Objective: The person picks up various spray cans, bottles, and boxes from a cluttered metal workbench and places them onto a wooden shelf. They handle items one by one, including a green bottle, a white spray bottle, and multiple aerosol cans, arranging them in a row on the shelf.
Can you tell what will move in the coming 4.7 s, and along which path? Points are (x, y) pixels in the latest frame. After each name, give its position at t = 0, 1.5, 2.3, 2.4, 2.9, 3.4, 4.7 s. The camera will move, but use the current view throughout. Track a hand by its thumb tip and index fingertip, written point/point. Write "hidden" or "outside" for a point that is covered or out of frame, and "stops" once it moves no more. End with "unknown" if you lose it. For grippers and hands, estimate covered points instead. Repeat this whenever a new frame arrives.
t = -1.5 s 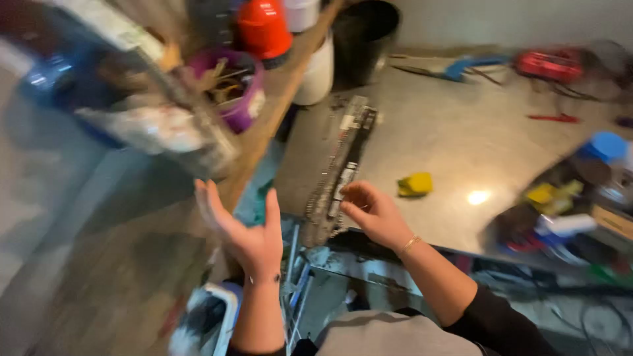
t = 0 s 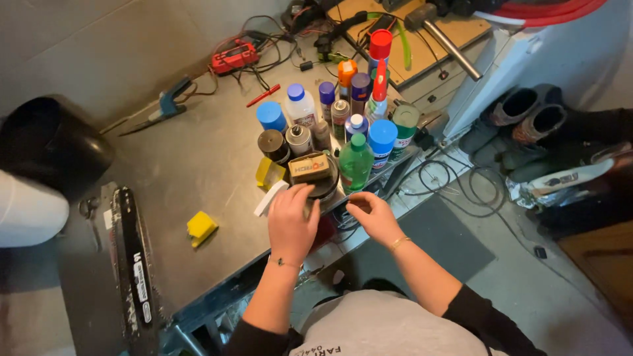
small brown cardboard box: (310, 167) (238, 236) (249, 229) (255, 229) stops
round black tub with lid: (318, 182) (317, 179) (306, 231) (291, 249) outside outside outside
left hand: (315, 200)/(313, 187) (252, 238)/(224, 235) (258, 235)/(229, 240) (263, 265)/(232, 263) (249, 347)/outside outside outside
right hand: (345, 206)/(349, 198) (331, 195)/(340, 198) (337, 229)/(355, 220) (324, 239)/(337, 231) (222, 342)/(235, 323) outside outside

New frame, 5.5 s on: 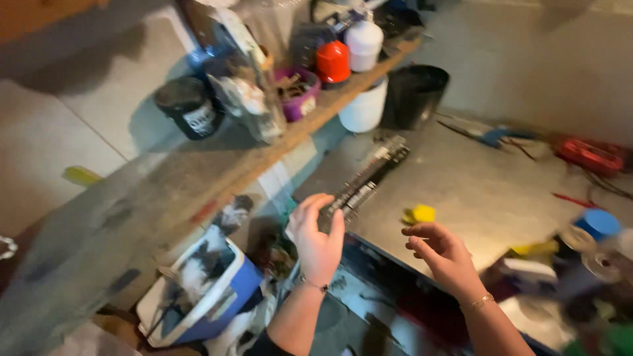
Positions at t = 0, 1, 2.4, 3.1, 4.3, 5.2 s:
blue spray bottle with white trigger: (516, 277) (516, 277) (461, 216) (459, 213) (461, 221) (461, 221)
open yellow carton: (532, 252) (532, 252) (528, 256) (546, 248) (306, 190) (212, 108)
left hand: (337, 212)/(331, 199) (527, 314)/(511, 289) (480, 231)/(454, 213) (475, 230)/(449, 214) (322, 219)/(300, 194) (226, 134)/(210, 130)
right hand: (412, 239)/(409, 234) (589, 351)/(588, 341) (506, 266)/(552, 268) (536, 264)/(563, 245) (333, 181)/(327, 169) (290, 160)/(288, 153)

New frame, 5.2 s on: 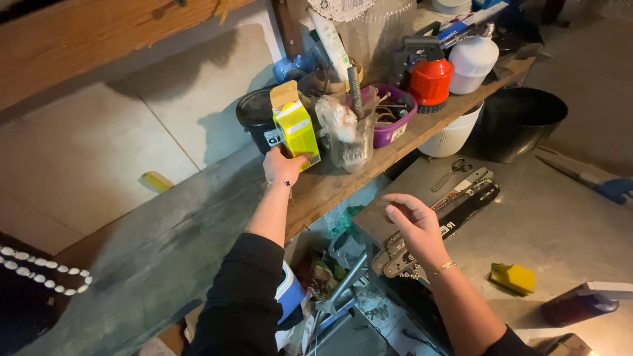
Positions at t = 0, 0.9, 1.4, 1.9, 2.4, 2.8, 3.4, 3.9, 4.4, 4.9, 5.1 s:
blue spray bottle with white trigger: (582, 304) (582, 304) (582, 304) (582, 304) (566, 297) (590, 306) stops
left hand: (308, 160)/(289, 152) (320, 167)/(292, 157) (544, 307)/(540, 297) (630, 350)/(577, 307) (585, 324)/(551, 291) (607, 353)/(571, 314) outside outside outside outside outside
right hand: (388, 208)/(385, 198) (476, 253)/(473, 240) outside/(618, 354) outside outside outside outside outside outside unknown

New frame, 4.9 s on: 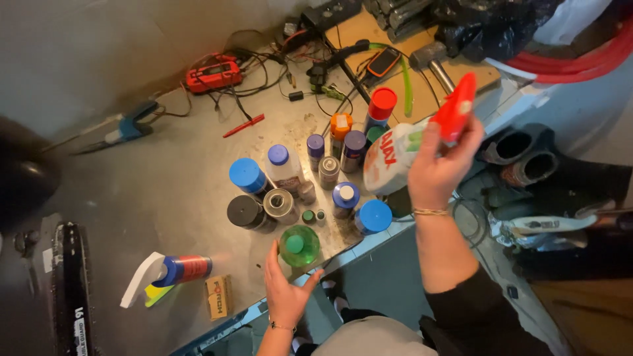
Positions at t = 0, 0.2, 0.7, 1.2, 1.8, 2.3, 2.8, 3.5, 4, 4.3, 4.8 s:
white Ajax spray bottle with red trigger: (405, 148) (413, 138) outside outside outside outside outside outside stops
left hand: (321, 271)/(275, 242) (313, 279)/(261, 248) outside/(145, 326) outside outside outside outside outside outside outside (241, 353)/(240, 345)
right hand: (431, 126)/(458, 113) (458, 111)/(494, 82) (115, 355)/(54, 291) outside unknown

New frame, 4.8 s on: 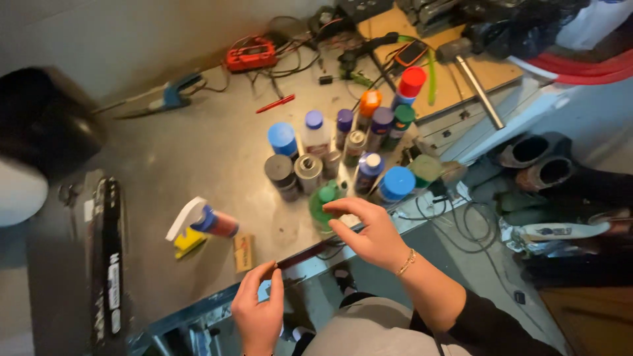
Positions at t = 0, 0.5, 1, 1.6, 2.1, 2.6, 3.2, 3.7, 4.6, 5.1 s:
green plastic bottle: (325, 206) (325, 206) (320, 206) (199, 273) outside hidden outside outside hidden hidden
left hand: (274, 272)/(274, 265) (346, 228)/(300, 203) (343, 215)/(301, 200) (247, 262)/(197, 269) outside outside outside outside outside (239, 283)/(235, 276)
right hand: (332, 222)/(325, 210) (385, 187)/(378, 177) (364, 195)/(357, 187) (252, 241)/(240, 235) outside outside outside outside outside (279, 256)/(269, 245)

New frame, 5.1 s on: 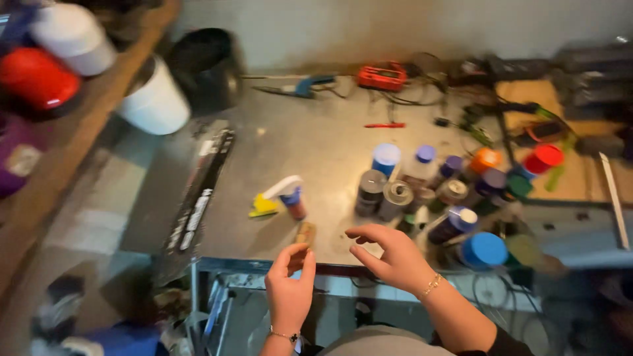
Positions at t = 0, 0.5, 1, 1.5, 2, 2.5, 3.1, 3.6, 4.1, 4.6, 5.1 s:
white bottle with blue cap: (420, 166) (420, 166) (420, 166) (420, 166) (418, 168) (440, 120) (292, 216) outside outside outside outside
left hand: (309, 255)/(308, 248) (379, 243)/(377, 236) (374, 256)/(374, 248) (357, 247)/(356, 240) (366, 244)/(363, 237) (365, 242)/(361, 235) (339, 252)/(268, 235) outside outside outside outside
right hand: (353, 250)/(348, 237) (430, 258)/(423, 243) (431, 268)/(426, 253) (419, 191)/(444, 152) (416, 183)/(422, 159) (428, 134)/(447, 99) (298, 239)/(278, 175) outside outside outside outside

